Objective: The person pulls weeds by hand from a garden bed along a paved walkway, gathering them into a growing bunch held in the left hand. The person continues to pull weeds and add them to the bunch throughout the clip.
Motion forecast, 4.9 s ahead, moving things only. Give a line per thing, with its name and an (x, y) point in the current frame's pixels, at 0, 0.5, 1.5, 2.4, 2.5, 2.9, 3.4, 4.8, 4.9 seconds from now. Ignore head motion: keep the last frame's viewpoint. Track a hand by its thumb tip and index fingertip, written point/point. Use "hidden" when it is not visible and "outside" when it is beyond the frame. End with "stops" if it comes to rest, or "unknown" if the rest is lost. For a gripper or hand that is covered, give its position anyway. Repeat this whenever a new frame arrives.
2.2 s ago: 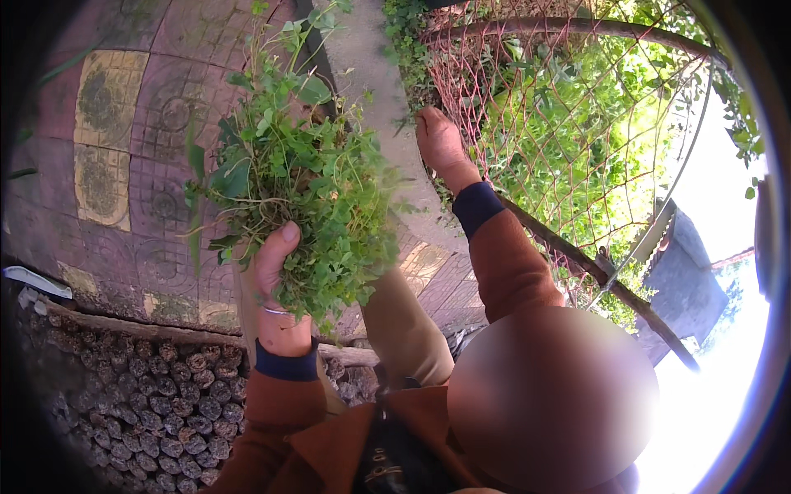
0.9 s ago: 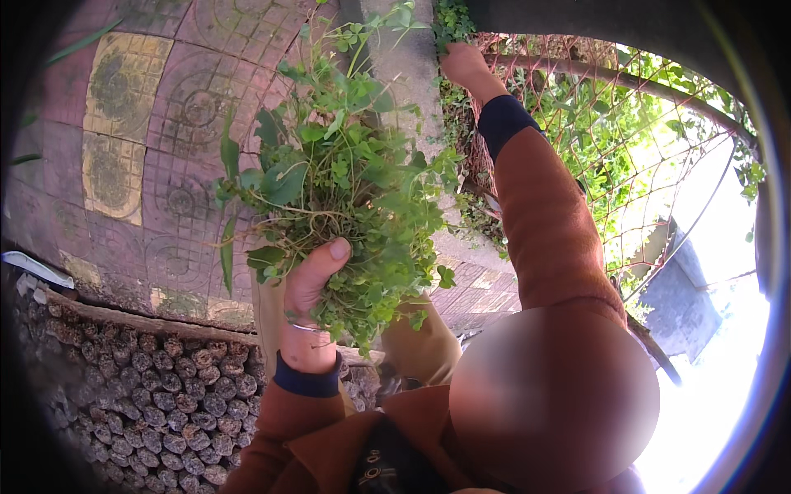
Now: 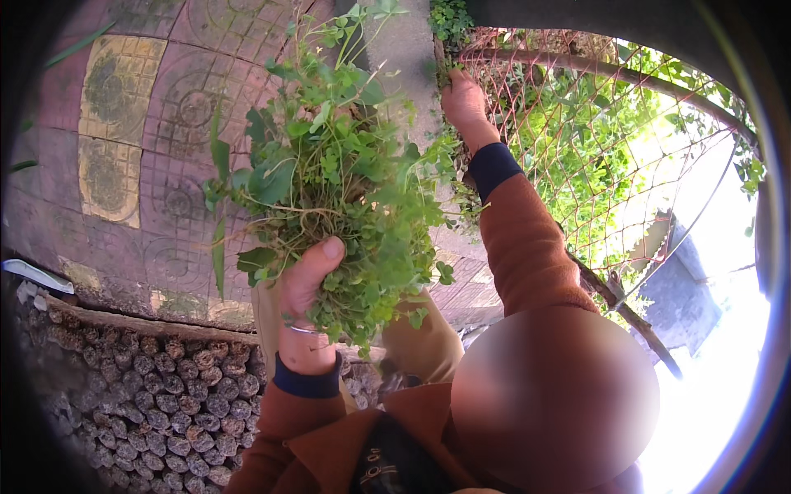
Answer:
large bunch of green weeds: (334, 188) (348, 185) (335, 187) (354, 190) (357, 189) (363, 192) (365, 194) (381, 196) (382, 196)
small handful of weed sprigs: hidden hidden hidden (471, 191) (509, 171) (553, 147) (569, 132) (503, 228) (500, 225)
left hand: (333, 241)/(358, 198) (345, 237)/(369, 201) (330, 240)/(357, 204) (346, 241)/(362, 210) (349, 241)/(369, 209) (352, 245)/(372, 209) (361, 247)/(376, 207) (373, 247)/(389, 212) (374, 247)/(391, 212)
right hand: (447, 85)/(448, 74) (442, 83)/(458, 65) (466, 130)/(458, 119) (469, 193)/(470, 192) (506, 159)/(511, 158) (557, 140)/(574, 119) (571, 120)/(572, 118) (508, 226)/(507, 231) (507, 224)/(507, 228)

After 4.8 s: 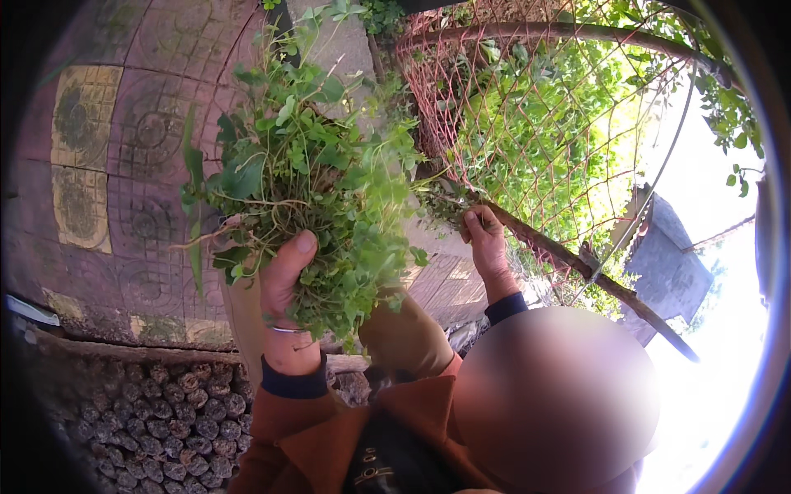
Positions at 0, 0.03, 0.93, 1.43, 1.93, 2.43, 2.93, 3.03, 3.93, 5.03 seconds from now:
large bunch of green weeds: (309, 185) (309, 185) (311, 180) (312, 181) (312, 179) (315, 181) (317, 183) (319, 180) (275, 163) (275, 165)
small handful of weed sprigs: (462, 215) (460, 212) (539, 80) (526, 67) (538, 56) (504, 70) (461, 158) (460, 161) outside hidden
left hand: (301, 236)/(322, 202) (302, 236)/(325, 202) (301, 231)/(326, 198) (304, 232)/(323, 200) (307, 233)/(325, 198) (310, 232)/(331, 201) (310, 231)/(331, 198) (310, 230)/(328, 198) (272, 212)/(302, 173) (266, 214)/(304, 180)
right hand: (467, 212)/(467, 217) (467, 210)/(467, 214) (547, 90)/(550, 91) (538, 75)/(537, 73) (550, 68)/(546, 69) (518, 81)/(520, 81) (470, 149)/(473, 149) (457, 155)/(459, 156) (375, 5)/outside (396, 47)/(392, 45)

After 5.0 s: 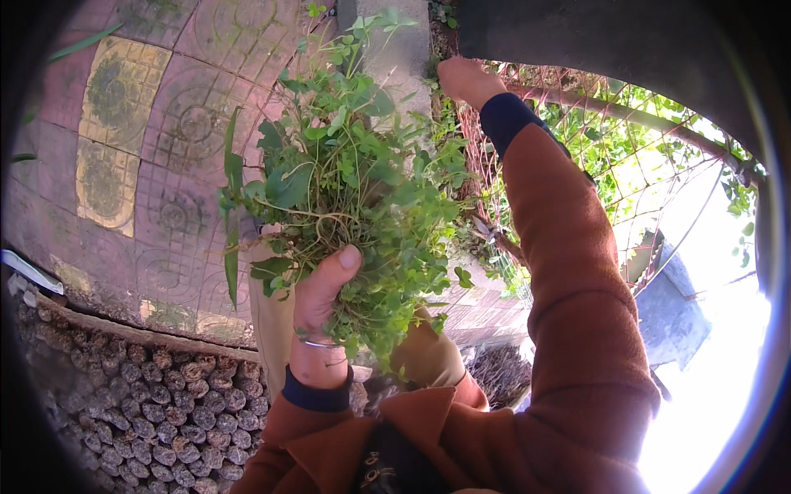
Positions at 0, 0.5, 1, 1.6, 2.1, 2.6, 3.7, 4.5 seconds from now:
right hand: (454, 82)/(449, 79) (441, 98)/(433, 78) (443, 63)/(443, 58) (447, 98)/(448, 97) (452, 105)/(449, 103) (456, 174)/(454, 173) (439, 73)/(448, 62) (445, 65)/(451, 75)

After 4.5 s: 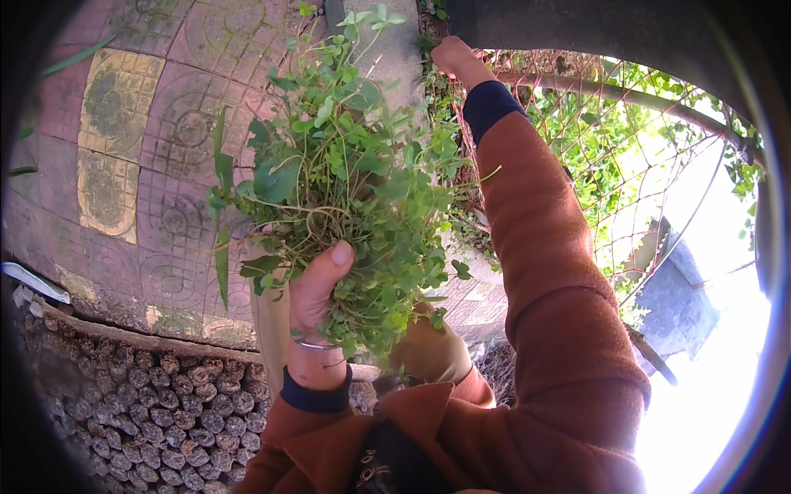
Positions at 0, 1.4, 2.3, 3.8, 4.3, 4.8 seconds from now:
large bunch of green weeds: (340, 195) (345, 213) (355, 233) (360, 229) stops
small handful of weed sprigs: (428, 47) hidden (423, 134) (420, 137) (441, 140) (437, 146)
left hand: (335, 245)/(367, 220) (330, 254)/(351, 226) (330, 260)/(364, 234) (341, 262)/(369, 235) (341, 257)/(368, 231) (343, 252)/(368, 225)
right hand: (436, 59)/(442, 69) (448, 186)/(449, 186) (433, 153)/(429, 141) (435, 143)/(433, 141) (456, 149)/(450, 143) (440, 151)/(443, 140)

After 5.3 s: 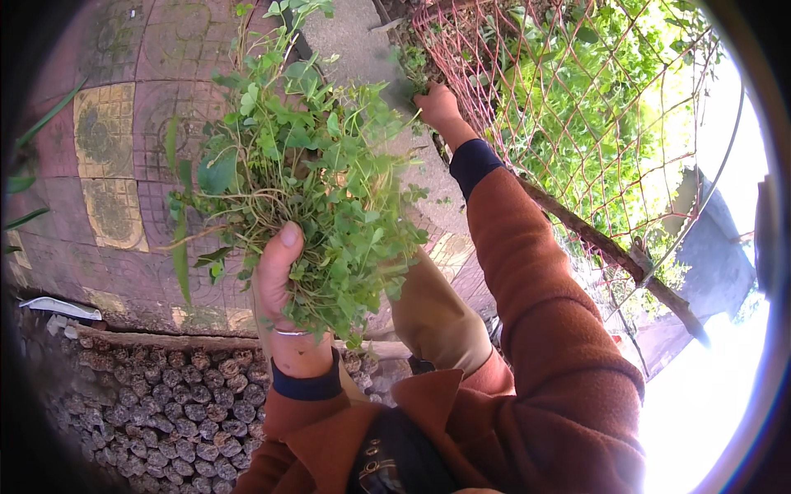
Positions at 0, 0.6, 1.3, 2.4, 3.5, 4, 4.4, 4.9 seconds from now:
large bunch of green weeds: (303, 190) (306, 191) (307, 188) (314, 186) (346, 182) (394, 276) (405, 383) outside
small handful of weed sprigs: (410, 94) (411, 87) (424, 68) (478, 129) (468, 279) (425, 354) hidden hidden
left hand: (275, 224)/(313, 194) (284, 224)/(324, 197) (288, 222)/(330, 193) (292, 224)/(325, 198) (366, 214)/(365, 200) (403, 302)/(410, 272) (406, 402)/(429, 378) outside
right hand: (414, 96)/(422, 90) (412, 91)/(415, 90) (426, 76)/(417, 74) (480, 122)/(476, 109) (478, 272)/(470, 254) (457, 344)/(441, 335) (450, 424)/(432, 417) outside

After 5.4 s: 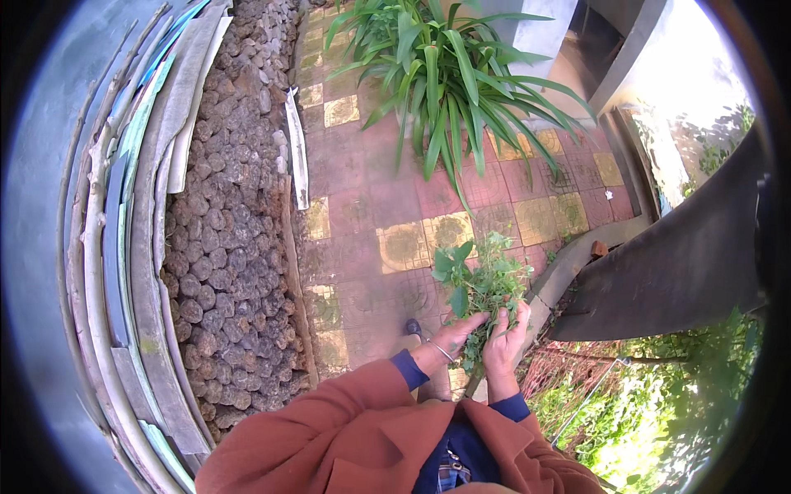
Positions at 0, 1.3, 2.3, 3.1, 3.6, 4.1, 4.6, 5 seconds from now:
large bunch of green weeds: (484, 287) (322, 96) (279, 47) (277, 33) (285, 28) (280, 28) (277, 42) (285, 45)
left hand: (485, 316)/(493, 314) (342, 109)/(346, 106) (290, 64)/(295, 63) (279, 37)/(284, 39) (285, 31)/(289, 34) (283, 28)/(288, 30) (278, 42)/(282, 46) (283, 44)/(287, 48)
right hand: (502, 311)/(508, 300) (321, 104)/(329, 95) (271, 58)/(276, 44) (296, 13)/(297, 13) (316, 40)/(321, 43) (343, 62)/(349, 63) (350, 70)/(356, 73) (361, 76)/(369, 77)

